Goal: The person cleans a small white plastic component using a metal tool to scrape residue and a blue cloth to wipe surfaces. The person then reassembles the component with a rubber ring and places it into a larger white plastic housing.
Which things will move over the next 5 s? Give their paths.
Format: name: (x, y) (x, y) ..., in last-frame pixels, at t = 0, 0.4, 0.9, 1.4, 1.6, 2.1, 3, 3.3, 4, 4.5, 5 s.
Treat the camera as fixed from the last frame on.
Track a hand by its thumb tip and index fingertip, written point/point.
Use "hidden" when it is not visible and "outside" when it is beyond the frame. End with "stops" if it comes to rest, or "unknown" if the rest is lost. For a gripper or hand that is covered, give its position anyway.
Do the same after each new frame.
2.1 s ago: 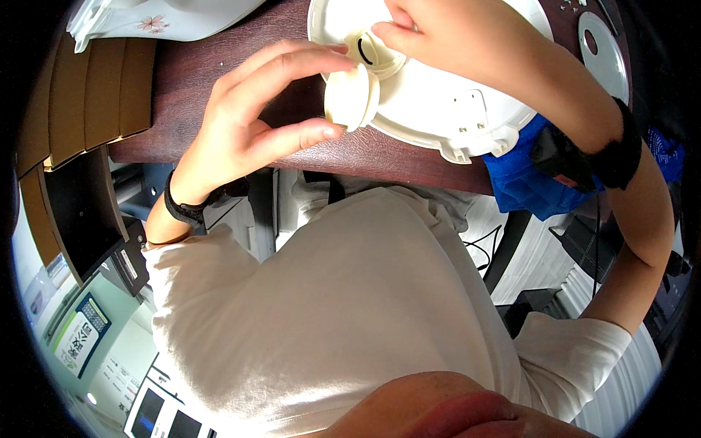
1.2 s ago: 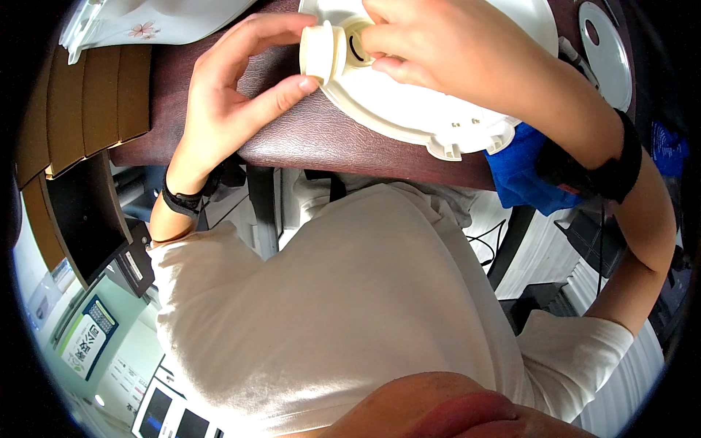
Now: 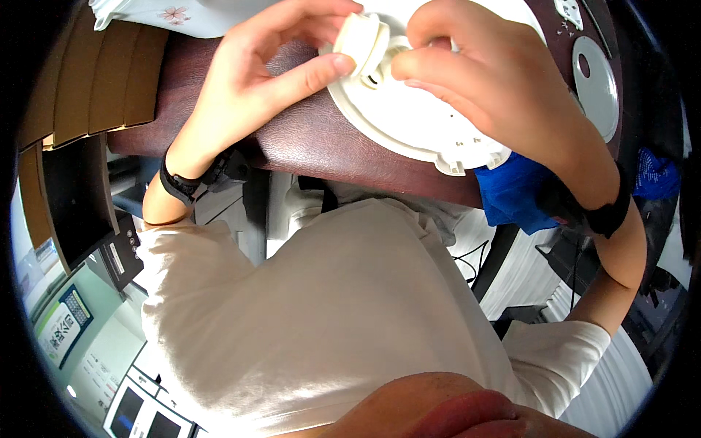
small round white plastic component: (361, 44) (403, 64) (414, 30) (413, 24) (410, 25) (416, 28) (398, 44) (378, 44) (368, 56) (382, 64) (380, 63)
left hand: (341, 63)/(352, 9) (384, 37)/(419, 28) outside/(431, 8) (391, 8)/outside outside outside (377, 40)/(404, 9) (371, 70)/(395, 8) (364, 81)/(396, 35) (367, 81)/(403, 46) (380, 81)/(410, 43)
right hand: (419, 74)/(416, 57) (436, 50)/(431, 30) (461, 38)/(445, 18) (456, 39)/(460, 32) (454, 36)/(460, 36) (457, 27)/(461, 28) (436, 39)/(431, 33) (409, 40)/(413, 38) (441, 51)/(448, 25) (512, 29)/(524, 1) (517, 43)/(525, 6)

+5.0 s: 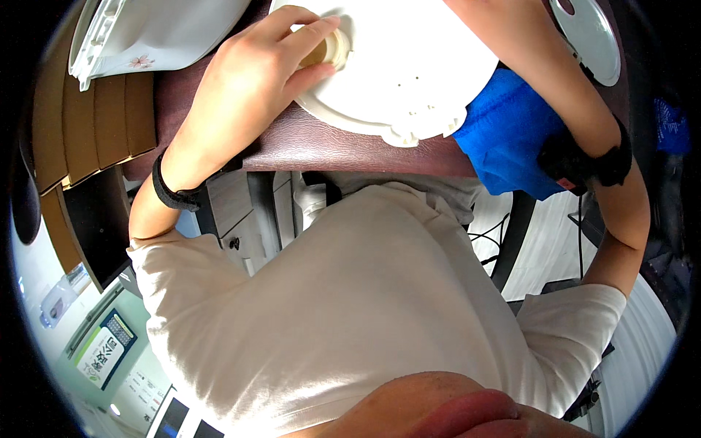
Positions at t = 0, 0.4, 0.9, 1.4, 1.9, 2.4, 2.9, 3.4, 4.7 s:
small round white plastic component: (323, 49) (317, 49) (319, 46) (316, 46) (312, 43) (315, 46) (316, 46) (317, 46) (312, 34)
left hand: (330, 67)/(346, 21) (330, 67)/(330, 22) (329, 55)/(329, 13) (324, 51)/(310, 26) (319, 46)/(304, 22) (321, 56)/(314, 23) (305, 67)/(332, 26) (307, 66)/(330, 24) (289, 48)/(319, 6)

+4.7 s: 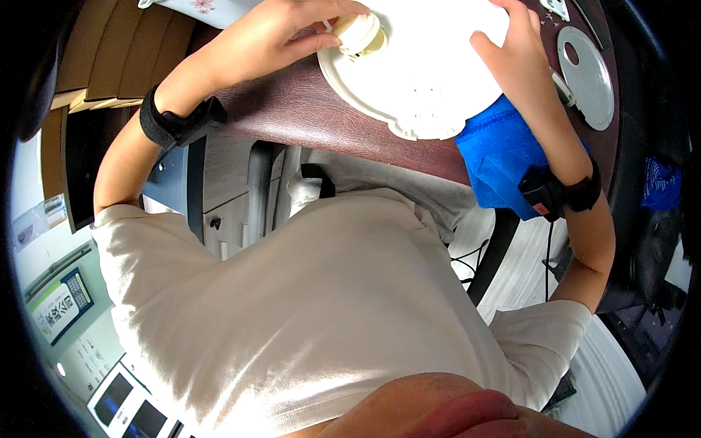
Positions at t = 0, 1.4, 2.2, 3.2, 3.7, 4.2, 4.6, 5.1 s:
small round white plastic component: (357, 32) outside outside outside outside outside stops
left hand: (335, 38)/(369, 11) outside outside outside outside outside outside outside
right hand: (485, 33)/outside outside outside (427, 2)/outside (414, 21)/outside (408, 28)/outside (408, 30)/outside (407, 37)/outside

